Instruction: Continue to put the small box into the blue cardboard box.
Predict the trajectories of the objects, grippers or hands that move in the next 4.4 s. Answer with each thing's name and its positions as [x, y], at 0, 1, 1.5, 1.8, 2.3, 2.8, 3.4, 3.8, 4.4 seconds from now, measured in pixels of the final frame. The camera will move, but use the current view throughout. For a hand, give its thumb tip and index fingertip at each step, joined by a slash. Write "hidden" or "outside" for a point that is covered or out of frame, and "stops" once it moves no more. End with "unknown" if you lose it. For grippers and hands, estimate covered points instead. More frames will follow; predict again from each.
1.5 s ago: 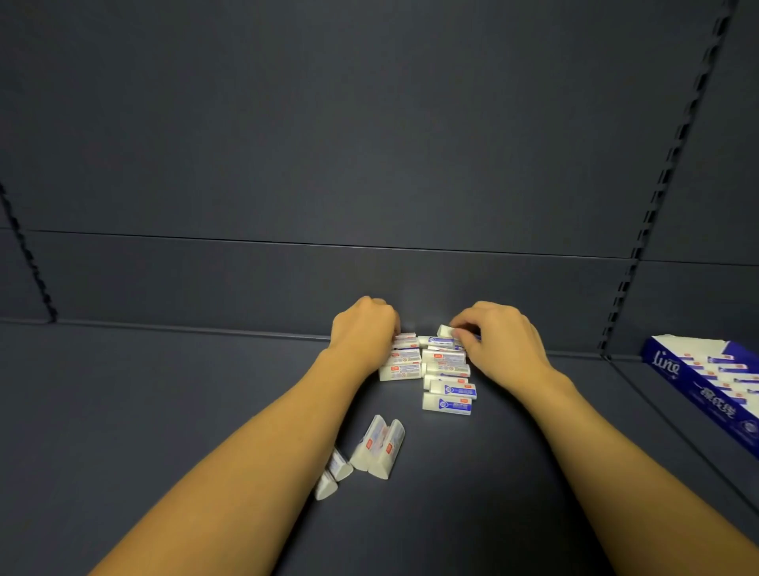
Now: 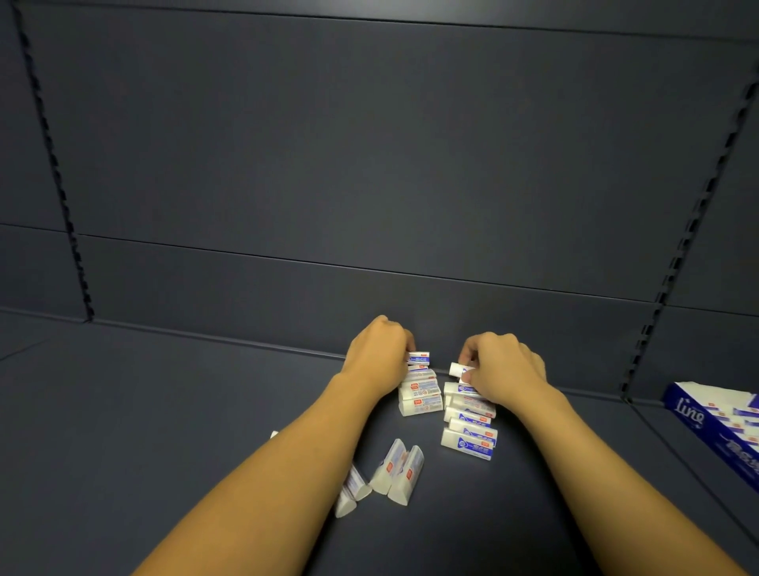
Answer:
small white and blue box: [416, 359] [411, 347] [480, 342] [548, 366] [735, 450] outside outside outside outside
small white and blue box: [461, 372] [518, 372] [637, 431] outside outside outside outside outside outside
left hand: [395, 348]/[410, 347] [384, 334]/[399, 337] [451, 330]/[467, 334] [509, 353]/[525, 358] [670, 424]/[686, 427] outside outside [753, 411]/outside [754, 441]/outside
right hand: [471, 372]/[461, 365] [532, 373]/[524, 362] [650, 437]/[649, 420] outside outside outside outside outside outside

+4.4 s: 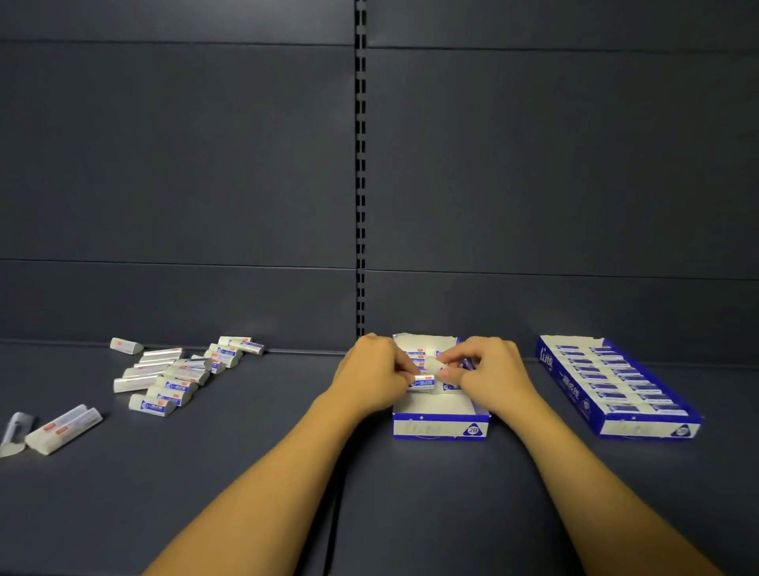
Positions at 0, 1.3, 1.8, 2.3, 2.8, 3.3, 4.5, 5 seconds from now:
small white and blue box: [421, 382] [420, 394] [421, 395] [423, 396] [418, 399] hidden hidden hidden
small white and blue box: [439, 368] [448, 393] [447, 397] [450, 397] [459, 402] hidden hidden hidden
left hand: [400, 374]/[420, 374] [410, 383]/[411, 377] [409, 384]/[413, 377] [411, 388]/[418, 377] [350, 367]/[363, 359] [228, 382]/[221, 386] outside [6, 377]/[26, 370]
right hand: [440, 370]/[439, 359] [443, 392]/[445, 377] [444, 394]/[446, 381] [442, 393]/[446, 378] [449, 349]/[448, 341] [393, 385]/[379, 368] [121, 421]/[137, 399] [153, 374]/[151, 364]

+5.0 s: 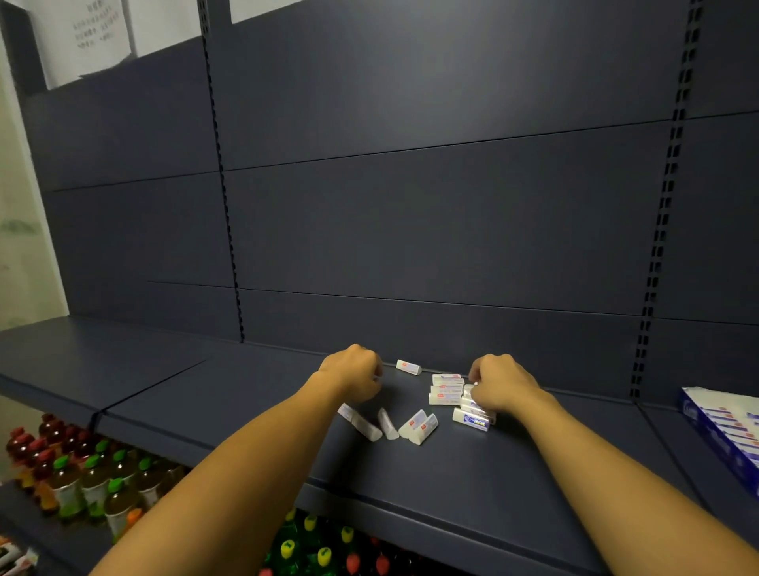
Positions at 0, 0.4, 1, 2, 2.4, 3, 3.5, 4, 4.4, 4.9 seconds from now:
small white and blue box: [409, 367] [409, 367] [411, 368] [406, 373] [408, 372] [404, 364] [409, 345] [456, 345] [498, 362] [585, 406]
small white and blue box: [447, 376] [447, 376] [447, 376] [441, 377] [437, 378] [436, 377] [452, 350] [498, 364] [577, 399] [747, 492]
left hand: [373, 379]/[376, 376] [383, 370]/[389, 367] [401, 355]/[405, 355] [399, 370]/[399, 365] [401, 370]/[405, 368] [391, 362]/[397, 358] [398, 344]/[402, 343] [443, 340]/[446, 340] [482, 356]/[486, 357] [568, 404]/[570, 403]
right hand: [481, 391]/[469, 383] [473, 377]/[460, 369] [462, 362]/[454, 360] [454, 371]/[448, 374] [447, 374]/[443, 375] [444, 374]/[441, 374] [460, 350]/[459, 347] [508, 366]/[509, 364] [589, 405]/[603, 398] outside

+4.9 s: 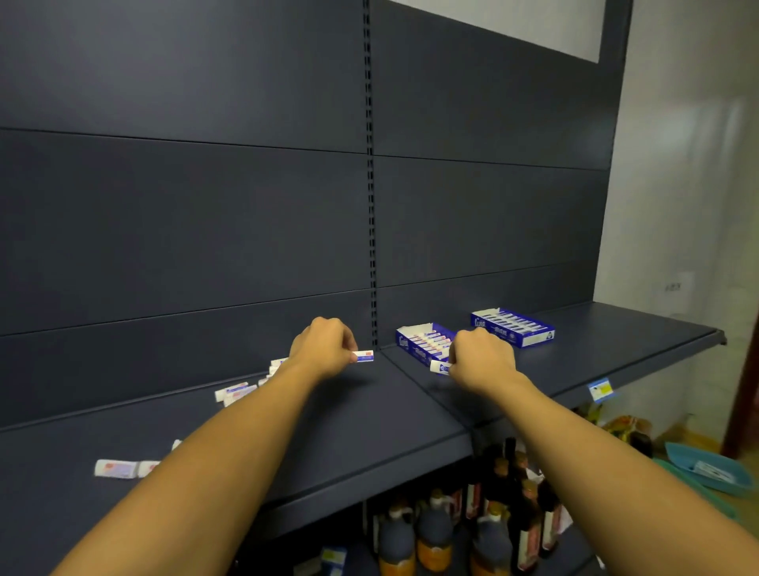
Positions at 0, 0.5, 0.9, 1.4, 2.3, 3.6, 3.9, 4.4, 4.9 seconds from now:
small white and blue box: [362, 356] [415, 351] [428, 334] [427, 317] [434, 335] [442, 357] stops
small white and blue box: [442, 368] [491, 363] [488, 338] [467, 316] [449, 331] [452, 338] [454, 345] [455, 349] [455, 353]
left hand: [353, 359]/[354, 357] [404, 352]/[405, 349] [422, 335]/[419, 332] [420, 320]/[421, 319] [427, 336]/[425, 333] [436, 355]/[433, 351] stops
right hand: [453, 364]/[457, 354] [498, 360]/[501, 348] [497, 338]/[497, 330] [475, 314]/[472, 311] [452, 331]/[448, 327] [454, 337]/[450, 333] [457, 342]/[452, 340] [457, 343]/[452, 345] [454, 351]/[450, 347]

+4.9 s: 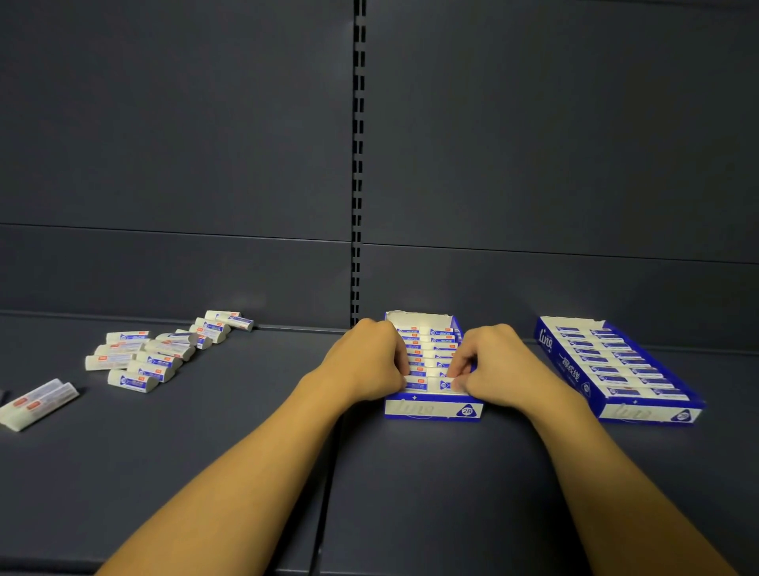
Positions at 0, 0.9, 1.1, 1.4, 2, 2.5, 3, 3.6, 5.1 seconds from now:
left hand: [407, 376]/[404, 366] [368, 330]/[373, 327] [309, 320]/[318, 320] [250, 333]/[235, 324] [48, 398]/[58, 357] outside outside [54, 331]/[76, 317] [108, 321]/[118, 322]
right hand: [451, 380]/[447, 371] [452, 331]/[445, 320] [434, 335]/[427, 318] [390, 336]/[387, 321] [253, 386]/[251, 375] [101, 417]/[125, 389] [113, 374]/[129, 359] [170, 312]/[174, 296] [143, 363]/[137, 359]

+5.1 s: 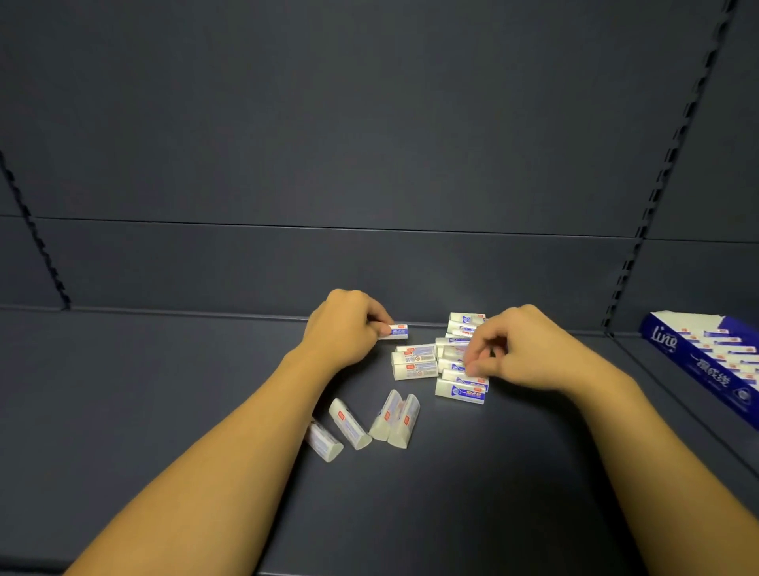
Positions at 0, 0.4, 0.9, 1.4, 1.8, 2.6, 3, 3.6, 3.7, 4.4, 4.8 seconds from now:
small white and blue box: [394, 331] [396, 330] [393, 331] [391, 326] [391, 308] [458, 353] [555, 394] outside outside outside outside
small white and blue box: [465, 379] [462, 379] [459, 381] [464, 328] [497, 314] [603, 395] outside outside outside outside outside
left hand: [380, 326]/[390, 326] [385, 322]/[394, 322] [379, 322]/[389, 322] [378, 321]/[389, 321] [378, 301]/[385, 303] [441, 349]/[455, 354] [519, 376]/[534, 383] [728, 384]/[738, 389] [753, 390]/outside outside outside
right hand: [469, 371]/[467, 367] [465, 384]/[465, 375] [468, 385]/[467, 374] [472, 334]/[460, 320] [515, 313]/[499, 309] [637, 407]/[625, 391] outside outside outside outside outside

